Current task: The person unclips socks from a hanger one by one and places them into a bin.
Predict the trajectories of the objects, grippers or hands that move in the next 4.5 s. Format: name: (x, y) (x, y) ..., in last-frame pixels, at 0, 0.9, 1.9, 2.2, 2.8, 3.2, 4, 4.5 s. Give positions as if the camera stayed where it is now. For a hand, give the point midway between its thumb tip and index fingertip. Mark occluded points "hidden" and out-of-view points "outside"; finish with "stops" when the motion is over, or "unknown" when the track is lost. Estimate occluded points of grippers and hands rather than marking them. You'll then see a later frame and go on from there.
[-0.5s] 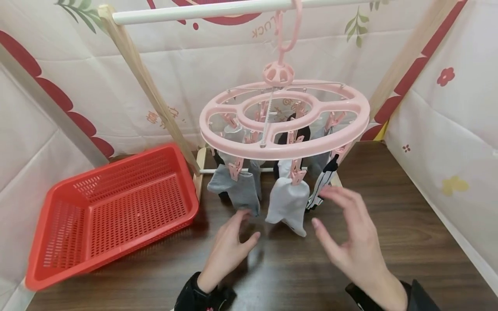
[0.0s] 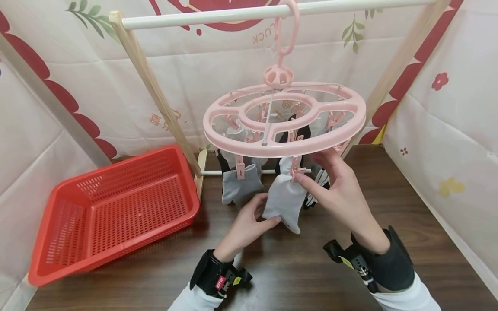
white sock: (285, 201) (291, 210) (280, 229) (282, 235) (283, 237) (278, 240) (239, 232) (215, 219)
left hand: (285, 207) (289, 216) (279, 234) (280, 240) (280, 247) (276, 252) (241, 254) (216, 238)
right hand: (310, 160) (299, 170) (304, 163) (302, 167) (295, 194) (292, 205) (288, 213) (286, 216)

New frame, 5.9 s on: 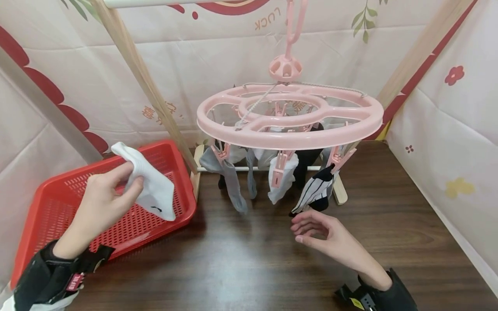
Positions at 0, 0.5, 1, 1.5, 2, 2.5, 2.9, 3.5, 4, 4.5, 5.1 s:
white sock: (149, 183) (141, 181) (164, 205) stops
gray sock: (228, 177) (228, 177) (228, 177) (228, 177) (228, 177) (228, 177) (228, 177) (235, 185) (234, 183) (236, 191) (245, 209)
left hand: (149, 180) (135, 165) (143, 168) (165, 180) (191, 183) (212, 172) (223, 175) (228, 186) (237, 190) (246, 200) (262, 217)
right hand: (303, 230) (306, 232) (309, 234) (309, 235) (303, 237) (281, 239) (269, 218) (253, 192) (245, 174) (240, 169) (253, 176)

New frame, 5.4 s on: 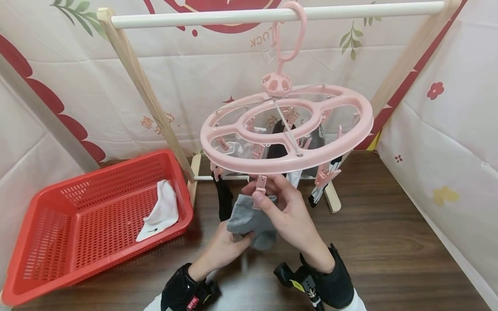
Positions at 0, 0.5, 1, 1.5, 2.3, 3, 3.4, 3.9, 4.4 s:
gray sock: (251, 221) (267, 225) (271, 230) (265, 251) (263, 249) (247, 235) (234, 221) (220, 208) (194, 197)
left hand: (263, 228) (272, 238) (272, 247) (268, 258) (267, 253) (251, 241) (239, 227) (223, 214) (199, 203)
right hand: (260, 188) (278, 183) (290, 179) (295, 171) (283, 188) (273, 209) (279, 217) (281, 224) (285, 233)

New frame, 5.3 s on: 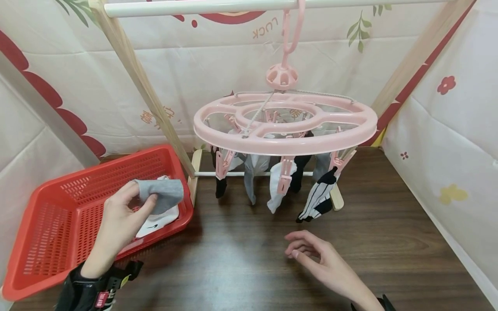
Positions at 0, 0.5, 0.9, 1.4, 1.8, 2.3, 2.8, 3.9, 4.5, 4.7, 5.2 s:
gray sock: (162, 193) (161, 216) stops
black and white striped sock: (319, 197) (319, 197) (319, 197) (319, 197) (319, 197) (319, 197) (319, 197) (316, 201) (315, 205) (305, 212) (291, 207)
left hand: (164, 194) (154, 187) (167, 193) (189, 203) (201, 211) (218, 226) (234, 237) (249, 256) (251, 261) (251, 262) (251, 265)
right hand: (297, 245) (300, 248) (311, 240) (329, 229) (343, 216) (360, 195) (361, 167) (352, 166) (349, 172) (335, 176) (310, 180)

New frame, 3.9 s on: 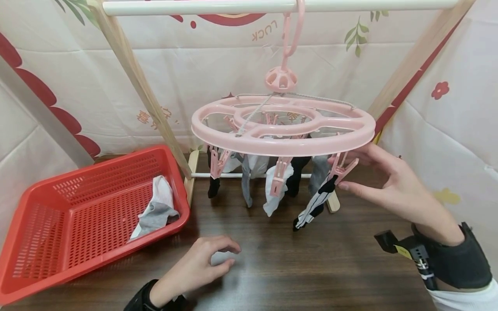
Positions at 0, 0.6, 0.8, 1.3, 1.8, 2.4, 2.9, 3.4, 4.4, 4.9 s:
black and white striped sock: (316, 204) (314, 207) (303, 215) (288, 209) (280, 218) (272, 216) (267, 219) (267, 223) (266, 230) (258, 235)
left hand: (246, 258) (248, 263) (248, 265) (248, 267) (248, 263) (248, 238) (267, 219) (271, 226) (265, 235) (258, 235)
right hand: (349, 169) (346, 174) (333, 179) (308, 182) (296, 183) (287, 184) (281, 187) (279, 189) (288, 181) (295, 176)

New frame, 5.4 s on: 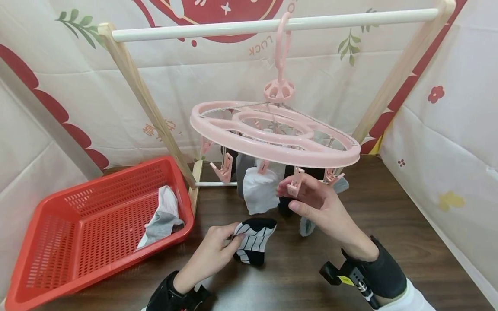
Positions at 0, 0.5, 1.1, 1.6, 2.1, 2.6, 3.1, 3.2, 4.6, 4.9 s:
black and white striped sock: (254, 239) (243, 233) (224, 220) (191, 209) (163, 198) (146, 193) (140, 192) (140, 194) (163, 223) (163, 223)
left hand: (254, 238) (240, 231) (219, 218) (190, 202) (162, 188) (144, 184) (137, 181) (138, 181) (179, 205) (186, 214)
right hand: (295, 194) (299, 212) (299, 229) (307, 240) (308, 243) (309, 245) (307, 246) (307, 246) (343, 219) (356, 197)

